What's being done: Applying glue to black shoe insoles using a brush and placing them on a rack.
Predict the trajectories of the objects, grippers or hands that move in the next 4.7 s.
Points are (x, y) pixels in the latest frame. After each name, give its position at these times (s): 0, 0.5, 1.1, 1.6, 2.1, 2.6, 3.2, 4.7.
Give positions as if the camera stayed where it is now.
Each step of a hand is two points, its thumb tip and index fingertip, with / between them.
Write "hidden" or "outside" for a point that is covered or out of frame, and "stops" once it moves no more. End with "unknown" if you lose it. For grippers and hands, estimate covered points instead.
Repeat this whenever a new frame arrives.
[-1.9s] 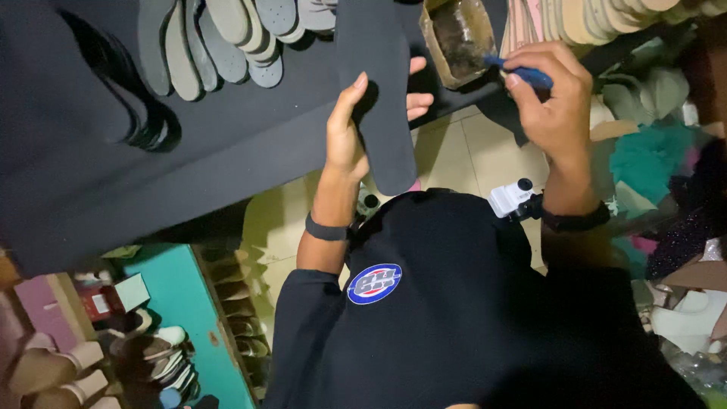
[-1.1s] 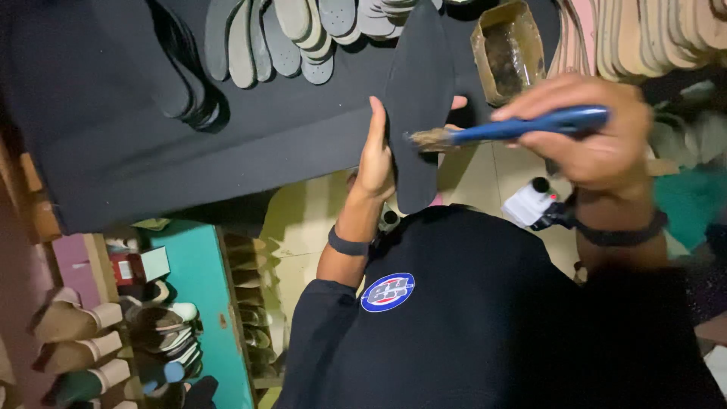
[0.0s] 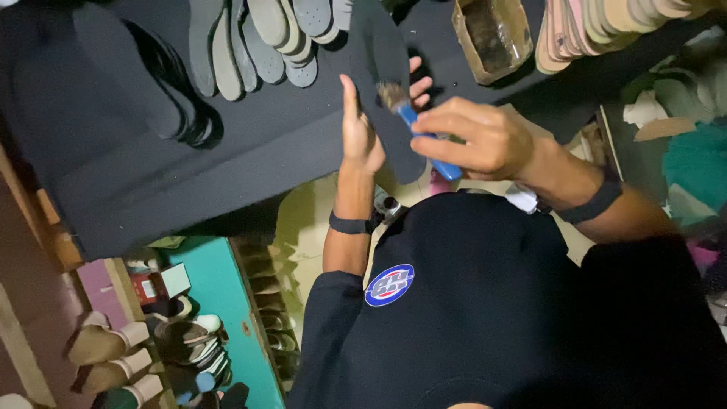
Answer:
black shoe insole: (386, 85) (412, 80) (421, 75) (420, 76) (430, 84) (416, 83) (415, 83) (413, 90)
blue-handled glue brush: (419, 131) (467, 99) (444, 87) (463, 121) (473, 34) (448, 124) (440, 100) (460, 96)
left hand: (339, 77)/(402, 56) (364, 78)/(431, 62) (379, 70)/(442, 68) (369, 72)/(445, 64) (388, 82)/(450, 75) (372, 84)/(433, 68) (373, 90)/(423, 91) (372, 88)/(429, 97)
right hand: (428, 161)/(417, 141) (466, 109)/(465, 92) (439, 117)/(439, 104) (461, 131)/(460, 114) (462, 44)/(473, 27) (442, 135)/(445, 122) (434, 114)/(440, 100) (452, 110)/(462, 94)

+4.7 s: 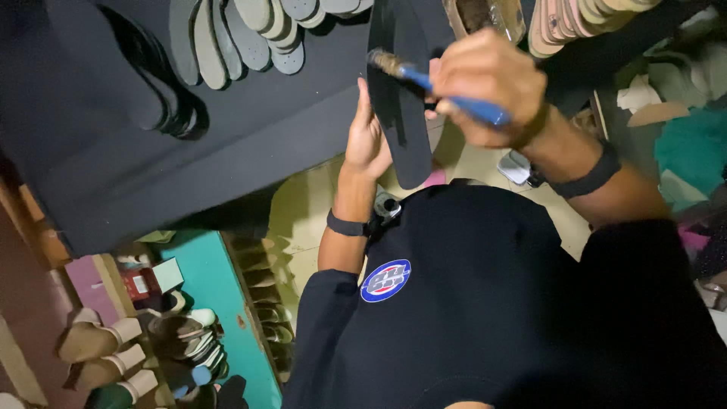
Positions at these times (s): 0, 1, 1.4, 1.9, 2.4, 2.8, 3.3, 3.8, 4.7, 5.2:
black shoe insole: (399, 82) (391, 89) (394, 96) (387, 104) (388, 107) (385, 105) (390, 110) (380, 108) stops
blue-handled glue brush: (438, 89) (429, 116) (454, 91) (423, 116) (453, 74) (420, 110) (455, 86) (424, 160) (424, 159) (431, 123)
left hand: (357, 83)/(416, 88) (346, 96)/(404, 99) (345, 101)/(420, 108) (342, 112)/(394, 103) (342, 113)/(405, 110) (342, 109)/(392, 99) (346, 111)/(409, 108) (335, 110)/(397, 98) (333, 108)/(391, 94) (337, 107)/(388, 98)
right hand: (432, 103)/(440, 87) (430, 138)/(427, 122) (447, 93)/(449, 78) (414, 138)/(418, 122) (446, 75)/(449, 61) (411, 132)/(417, 116) (447, 90)/(452, 78) (419, 179)/(416, 163) (419, 178)/(418, 164) (429, 137)/(430, 125)

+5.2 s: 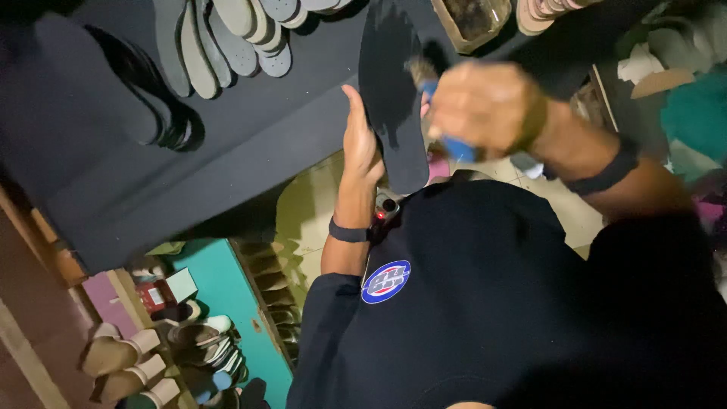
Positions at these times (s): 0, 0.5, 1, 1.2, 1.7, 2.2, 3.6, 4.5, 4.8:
black shoe insole: (393, 89) (398, 88) (390, 85) (401, 87) (403, 98) (414, 112) (419, 105) (420, 101) (401, 100)
blue-handled glue brush: (441, 110) (471, 82) (444, 136) (478, 60) (458, 76) (454, 93) (496, 27) (519, 16) (428, 123)
left hand: (343, 87)/(400, 77) (350, 86)/(405, 76) (340, 85)/(400, 70) (351, 86)/(406, 77) (364, 93)/(417, 92) (378, 104)/(423, 100) (381, 102)/(421, 88) (380, 94)/(430, 91) (358, 95)/(404, 88)
right hand: (437, 125)/(439, 112) (464, 81)/(469, 68) (440, 142)/(437, 130) (478, 58)/(473, 50) (445, 86)/(450, 72) (445, 97)/(450, 84) (483, 33)/(492, 17) (516, 23)/(514, 10) (429, 152)/(426, 133)

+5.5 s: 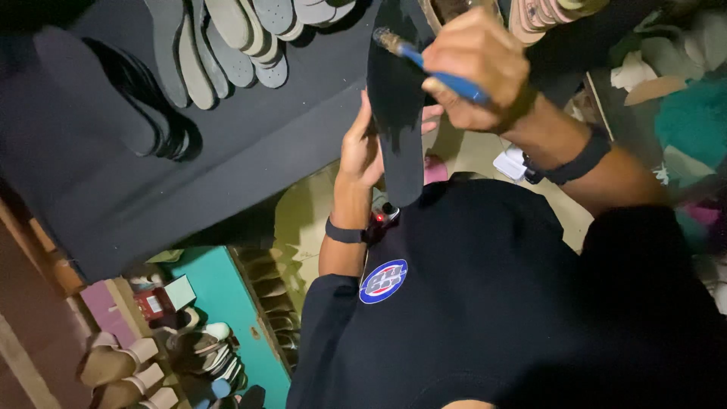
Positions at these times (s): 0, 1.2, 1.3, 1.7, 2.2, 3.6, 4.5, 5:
black shoe insole: (398, 95) (414, 57) (418, 57) (392, 45) stops
blue-handled glue brush: (431, 68) (462, 100) (477, 62) (425, 151) (473, 51) (476, 76) (489, 63) (469, 138)
left hand: (362, 92)/(414, 81) (365, 51)/(409, 35) (367, 52)/(430, 71) (344, 45)/(409, 32) (339, 53)/(418, 23) (343, 62)/(410, 26) (345, 60)/(412, 28) (342, 62)/(405, 26)
right hand: (423, 82)/(433, 61) (453, 121)/(452, 103) (468, 73)/(470, 54) (420, 172)/(423, 162) (465, 57)/(471, 34) (468, 86)/(470, 68) (475, 71)/(490, 47) (461, 148)/(461, 136)

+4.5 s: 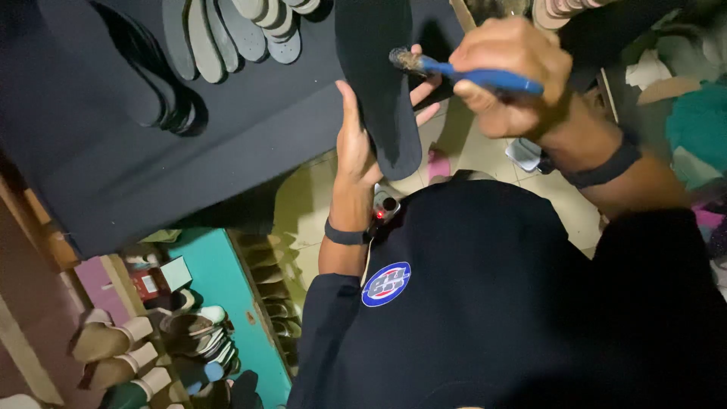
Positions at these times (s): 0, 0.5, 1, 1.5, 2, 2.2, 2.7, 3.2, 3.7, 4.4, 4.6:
black shoe insole: (377, 62) (375, 63) (374, 58) (378, 63) (346, 62) (364, 63) (380, 61) (384, 63) (358, 62) (364, 58) (341, 61)
blue-handled glue brush: (466, 74) (455, 146) (439, 149) (466, 84) (441, 173) (454, 149) (441, 132) (455, 95) (449, 172) (426, 125) (422, 184)
left hand: (335, 79)/(398, 46) (332, 81)/(391, 45) (333, 76)/(389, 37) (338, 75)/(398, 47) (307, 81)/(354, 33) (321, 74)/(373, 36) (344, 72)/(394, 34) (352, 80)/(412, 61) (323, 75)/(364, 30) (331, 79)/(376, 38) (309, 82)/(345, 33)
right hand: (453, 82)/(465, 59) (449, 157)/(447, 145) (434, 173)/(434, 155) (456, 87)/(454, 79) (431, 187)/(434, 173) (449, 158)/(447, 146) (436, 151)/(437, 133) (441, 113)/(443, 87) (452, 203)/(442, 187) (428, 151)/(428, 139) (424, 203)/(423, 200)

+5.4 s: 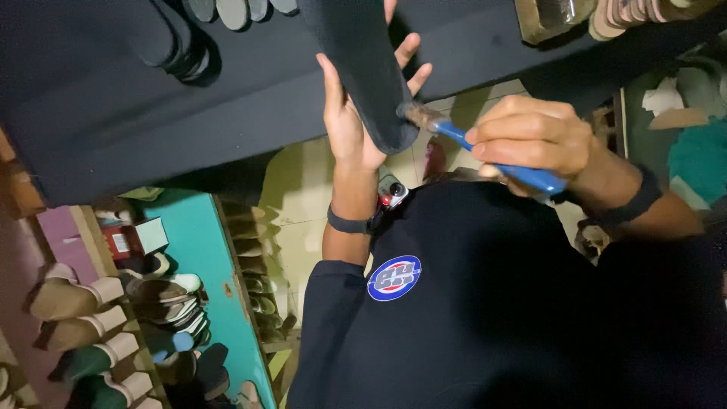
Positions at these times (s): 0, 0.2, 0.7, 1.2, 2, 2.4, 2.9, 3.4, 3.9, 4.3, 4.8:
black shoe insole: (352, 41) (349, 36) (380, 33) (314, 34) (326, 28) (291, 64) (280, 64) (273, 69) (300, 72) (297, 79) (358, 93)
blue-handled glue brush: (482, 147) (448, 170) (462, 131) (452, 182) (449, 92) (359, 58) (375, 45) (341, 145) outside (371, 122) (445, 58)
left hand: (317, 58)/(363, 5) (313, 53)/outside (339, 55)/(401, 7) (276, 66)/(322, 2) (281, 80)/(348, 10) (268, 121)/(296, 54) (258, 121)/(288, 69) (248, 121)/(259, 60) (265, 130)/(288, 76) (264, 131)/(289, 77) (319, 136)/(343, 90)
right hand: (473, 165)/(480, 150) (441, 189)/(446, 184) (454, 160)/(464, 153) (452, 205)/(455, 189) (444, 104)/(443, 83) (364, 76)/(361, 73) (384, 46)/(371, 14) (350, 176)/(352, 164) (419, 32)/outside (370, 152)/(373, 132) (441, 63)/(440, 38)

